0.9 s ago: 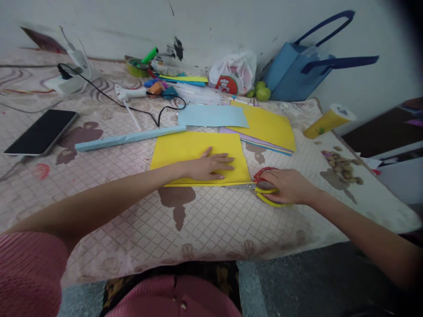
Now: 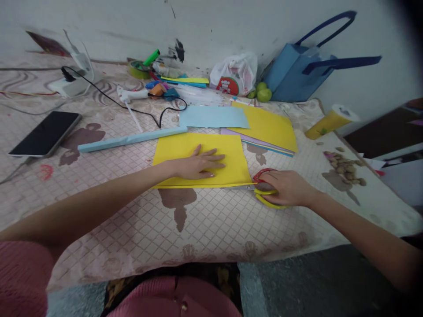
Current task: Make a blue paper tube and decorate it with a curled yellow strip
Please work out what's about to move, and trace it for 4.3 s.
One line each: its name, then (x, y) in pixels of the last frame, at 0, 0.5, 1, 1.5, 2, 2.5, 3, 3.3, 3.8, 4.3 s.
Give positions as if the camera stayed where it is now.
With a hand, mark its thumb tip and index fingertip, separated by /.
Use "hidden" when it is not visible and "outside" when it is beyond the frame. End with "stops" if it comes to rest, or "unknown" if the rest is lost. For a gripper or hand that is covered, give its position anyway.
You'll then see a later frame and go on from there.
scissors with red and yellow handles: (258, 188) (256, 188) (254, 188) (255, 188) (252, 188) (252, 188) (250, 188) (249, 188) stops
right hand: (263, 194)/(258, 183) (263, 194)/(258, 184) (261, 195)/(255, 183) (261, 195)/(256, 184) (259, 195)/(253, 183) (259, 195)/(253, 183) (256, 194)/(251, 182) (256, 194)/(251, 183) stops

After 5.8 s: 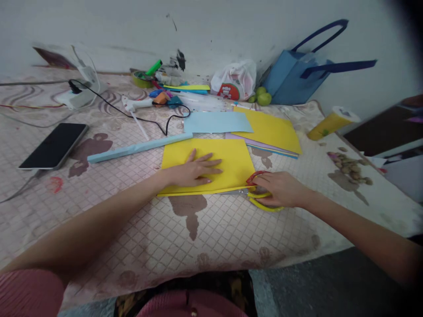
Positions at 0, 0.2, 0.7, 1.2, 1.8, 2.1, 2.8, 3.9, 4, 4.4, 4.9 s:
scissors with red and yellow handles: (251, 191) (251, 192) (248, 191) (249, 191) (250, 192) (250, 193) (246, 192) stops

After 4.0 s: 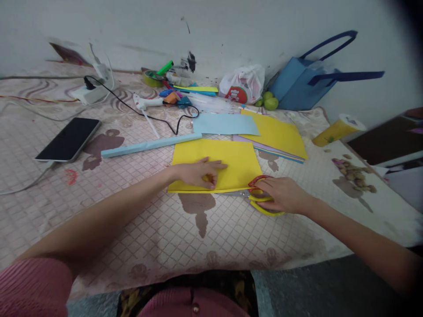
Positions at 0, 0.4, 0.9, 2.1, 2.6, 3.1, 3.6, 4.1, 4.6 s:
scissors with red and yellow handles: (252, 195) (249, 194) (250, 194) (244, 194) (245, 194) (242, 194) (239, 194) stops
left hand: (215, 189)/(214, 189) (213, 187)/(216, 188) (208, 186)/(213, 183) stops
right hand: (258, 201)/(254, 189) (257, 200)/(251, 189) (257, 199)/(252, 188) (251, 200)/(247, 188) (252, 200)/(246, 188) (249, 199)/(245, 189) (246, 199)/(242, 188) stops

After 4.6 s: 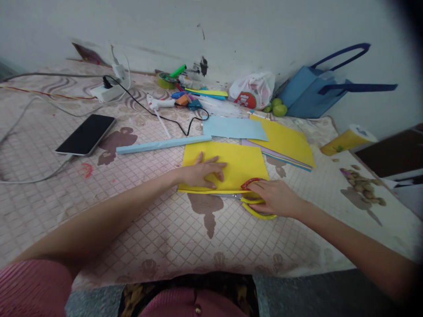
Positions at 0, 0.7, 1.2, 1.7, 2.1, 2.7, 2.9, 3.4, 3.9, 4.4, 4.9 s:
scissors with red and yellow handles: (244, 197) (241, 196) (238, 196) (238, 196) (236, 196) (234, 196) (234, 196) (235, 196) (232, 195) (231, 195) (228, 194)
left hand: (215, 188)/(222, 183) (216, 188)/(222, 183) (216, 188)/(222, 183) (216, 188)/(222, 183) (216, 188)/(222, 183) (191, 180)/(197, 174) (191, 180)/(198, 174) (193, 180)/(199, 174) stops
right hand: (251, 203)/(247, 191) (247, 202)/(244, 191) (245, 202)/(242, 191) (245, 202)/(241, 190) (242, 202)/(239, 190) (241, 202)/(238, 190) (240, 202)/(237, 190) (242, 202)/(237, 190) (238, 202)/(234, 189) stops

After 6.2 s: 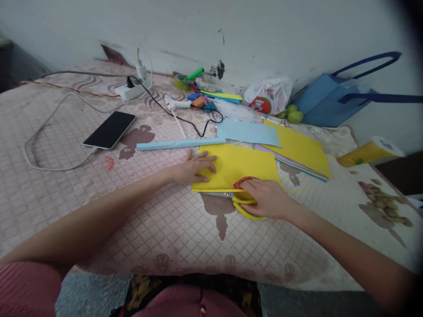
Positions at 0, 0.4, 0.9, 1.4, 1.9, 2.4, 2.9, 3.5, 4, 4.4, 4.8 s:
scissors with red and yellow handles: (236, 196) (234, 196) (231, 195) (230, 194) (228, 193) (228, 194) (227, 194) (229, 192) (233, 192) (259, 175) (286, 155)
thin yellow paper strip: (237, 190) (237, 190) (237, 190) (237, 190) (237, 190) (237, 190) (237, 190) (237, 190) (243, 190) (233, 160) (236, 154)
left hand: (209, 180)/(215, 174) (208, 180)/(214, 174) (207, 180)/(214, 174) (207, 180)/(214, 174) (207, 180)/(215, 174) (207, 175)/(214, 175) (208, 175)/(214, 175) (217, 187)/(217, 174) (209, 184)/(211, 185) (207, 165)/(205, 166) (210, 163)/(206, 165)
right hand: (242, 203)/(239, 190) (240, 203)/(237, 190) (237, 201)/(235, 189) (236, 201)/(234, 188) (234, 200)/(232, 188) (235, 200)/(232, 187) (234, 200)/(231, 188) (236, 200)/(234, 189) (239, 199)/(236, 186) (261, 183)/(259, 170) (284, 158)/(290, 154)

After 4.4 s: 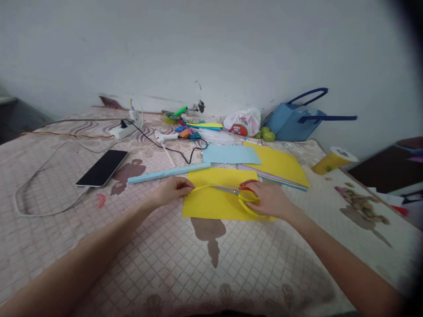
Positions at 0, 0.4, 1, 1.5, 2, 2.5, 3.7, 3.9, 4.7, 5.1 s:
scissors with red and yellow handles: (243, 195) (266, 171) (269, 175) (271, 176) (265, 173) stops
thin yellow paper strip: (214, 185) (216, 180) (221, 181) (219, 187) (211, 190) (197, 196) (203, 192) (203, 191) (206, 191) (215, 185)
white hot glue gun: (165, 137) (165, 137) (165, 137) (165, 137) (165, 137) (159, 137) (162, 129) (162, 128) (157, 126) (162, 126)
left hand: (195, 191)/(194, 191) (197, 189)/(194, 191) (200, 198)/(203, 192) (201, 196)/(203, 199) stops
right hand: (247, 201)/(244, 189) (265, 174)/(271, 169) (268, 179)/(273, 175) (272, 171)/(274, 170) (180, 145)/(180, 144) (165, 138)/(166, 134) (167, 138)/(168, 135) (165, 139)/(169, 135) (171, 140)/(174, 136) (228, 160)/(225, 155)

